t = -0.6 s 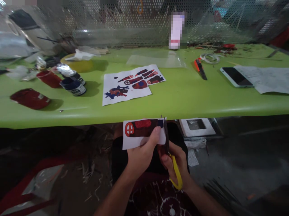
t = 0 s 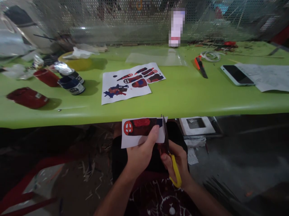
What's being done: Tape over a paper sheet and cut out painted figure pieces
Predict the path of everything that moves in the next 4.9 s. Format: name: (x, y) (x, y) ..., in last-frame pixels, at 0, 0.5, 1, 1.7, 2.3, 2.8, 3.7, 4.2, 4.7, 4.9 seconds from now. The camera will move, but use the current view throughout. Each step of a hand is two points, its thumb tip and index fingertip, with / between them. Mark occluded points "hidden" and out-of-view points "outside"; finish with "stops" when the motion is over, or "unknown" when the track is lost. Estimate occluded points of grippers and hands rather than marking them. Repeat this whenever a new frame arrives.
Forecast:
scissors with yellow and red handles: (167, 148) (168, 147) (199, 141) (168, 143) (173, 136) (176, 126) (162, 154) stops
small paper piece with one painted figure part: (143, 131) (142, 130) (131, 127) (137, 131) (139, 130) (143, 130) (141, 127) stops
left hand: (156, 125)/(156, 123) (155, 124)/(154, 129) (144, 121)/(147, 125) (150, 127)/(147, 126) (152, 126)/(146, 123) (151, 131)/(150, 138) (151, 128)/(150, 142) (151, 128)/(151, 142) (152, 131)/(153, 143) (153, 131)/(153, 141)
right hand: (160, 153)/(161, 156) (161, 149)/(160, 153) (188, 140)/(187, 140) (163, 152)/(158, 144) (157, 140)/(159, 135) (161, 128)/(161, 128) (159, 170)/(155, 158) (160, 170)/(149, 151) (160, 168)/(149, 153) (159, 166)/(149, 154)

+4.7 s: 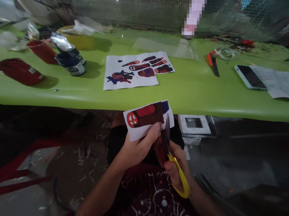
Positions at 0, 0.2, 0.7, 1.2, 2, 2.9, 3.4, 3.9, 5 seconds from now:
right hand: (165, 164)/(152, 147) (164, 162)/(151, 148) (164, 159)/(159, 162) (164, 156)/(156, 160) (163, 155)/(150, 153) (162, 154)/(152, 154) (162, 152)/(155, 160) (163, 153)/(155, 160) (162, 151)/(156, 160)

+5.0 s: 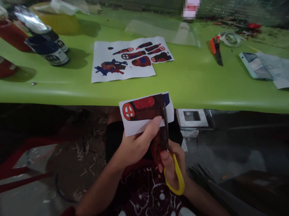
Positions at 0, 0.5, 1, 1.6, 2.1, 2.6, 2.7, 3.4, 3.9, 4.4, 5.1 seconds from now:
scissors with yellow and red handles: (165, 144) (165, 144) (165, 144) (165, 144) (165, 144) (165, 145) (165, 146) (184, 144) (194, 128) (182, 134) (190, 134)
small paper piece with one painted figure part: (145, 113) (146, 113) (146, 113) (147, 113) (147, 113) (148, 113) (147, 113) (148, 114) (150, 127) (151, 152) (151, 159)
left hand: (159, 117)/(154, 134) (159, 117)/(154, 133) (160, 117)/(155, 133) (160, 117)/(154, 134) (162, 118)/(155, 134) (160, 118)/(154, 135) (159, 118)/(155, 134) (157, 118)/(153, 139) (149, 137)/(148, 130) (155, 134)/(153, 143) (153, 134)/(149, 145)
right hand: (160, 150)/(154, 158) (160, 149)/(155, 160) (160, 148)/(159, 162) (162, 148)/(154, 157) (161, 147)/(153, 153) (161, 153)/(157, 157) (164, 161)/(156, 157) (174, 146)/(169, 145) (174, 132)/(173, 130) (167, 140)/(167, 142) (168, 143)/(169, 143)

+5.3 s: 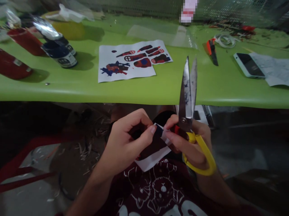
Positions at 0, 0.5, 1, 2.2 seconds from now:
scissors with yellow and red handles: (185, 124) (186, 124) (185, 126) (181, 147)
left hand: (155, 127)/(152, 136) (155, 126)/(152, 135) (160, 126)/(159, 130) (159, 128)/(159, 131)
right hand: (165, 131)/(168, 132) (166, 132)/(168, 132) (165, 130)/(167, 134) (177, 171)/(165, 143)

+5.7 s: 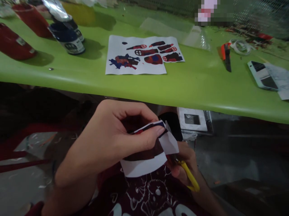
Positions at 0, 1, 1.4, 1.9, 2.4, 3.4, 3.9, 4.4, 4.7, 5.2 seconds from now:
scissors with yellow and red handles: (175, 156) (175, 155) (176, 155) (180, 146) (186, 129) (188, 124) (208, 124) (214, 139) (221, 134) (215, 130)
small paper piece with one painted figure part: (147, 154) (149, 150) (150, 151) (150, 144) (153, 138) (157, 133) (168, 120) (176, 125) (167, 119) (162, 113)
left hand: (164, 129)/(160, 133) (164, 126)/(161, 130) (166, 127)/(161, 132) (166, 124)/(162, 127) (164, 124)/(160, 128) (161, 126)/(159, 128) (156, 129)/(160, 140) (173, 133)/(174, 139) (178, 130)/(170, 139) (172, 125)/(168, 136)
right hand: (176, 175)/(173, 165) (174, 173)/(168, 163) (172, 170)/(170, 163) (178, 157)/(168, 153) (168, 132)/(170, 133) (172, 128)/(172, 130) (189, 121)/(189, 124) (189, 129)/(191, 134) (195, 125)/(197, 131) (194, 129)/(193, 126)

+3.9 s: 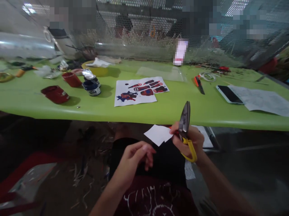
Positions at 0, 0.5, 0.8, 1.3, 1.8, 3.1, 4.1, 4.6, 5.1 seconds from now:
scissors with yellow and red handles: (184, 134) (188, 144) (192, 140) (192, 138) (173, 165) (166, 157) stops
small paper piece with one painted figure part: (158, 134) (164, 137) (158, 134) (154, 130) (150, 126) (151, 118) (151, 116) stops
left hand: (150, 143)/(155, 151) (161, 143)/(165, 149) (165, 141)/(162, 149) (161, 138)/(159, 147) (159, 138)/(159, 142) (159, 137)/(157, 142) (162, 138)/(156, 144) (164, 144)/(158, 144) (164, 141)/(159, 145)
right hand: (173, 134)/(171, 136) (174, 140)/(172, 142) (177, 136)/(176, 139) (179, 140)/(178, 138) (174, 184)/(165, 167) (164, 174)/(158, 163) (163, 166)/(158, 164) (163, 166)/(158, 165) (163, 166)/(160, 166)

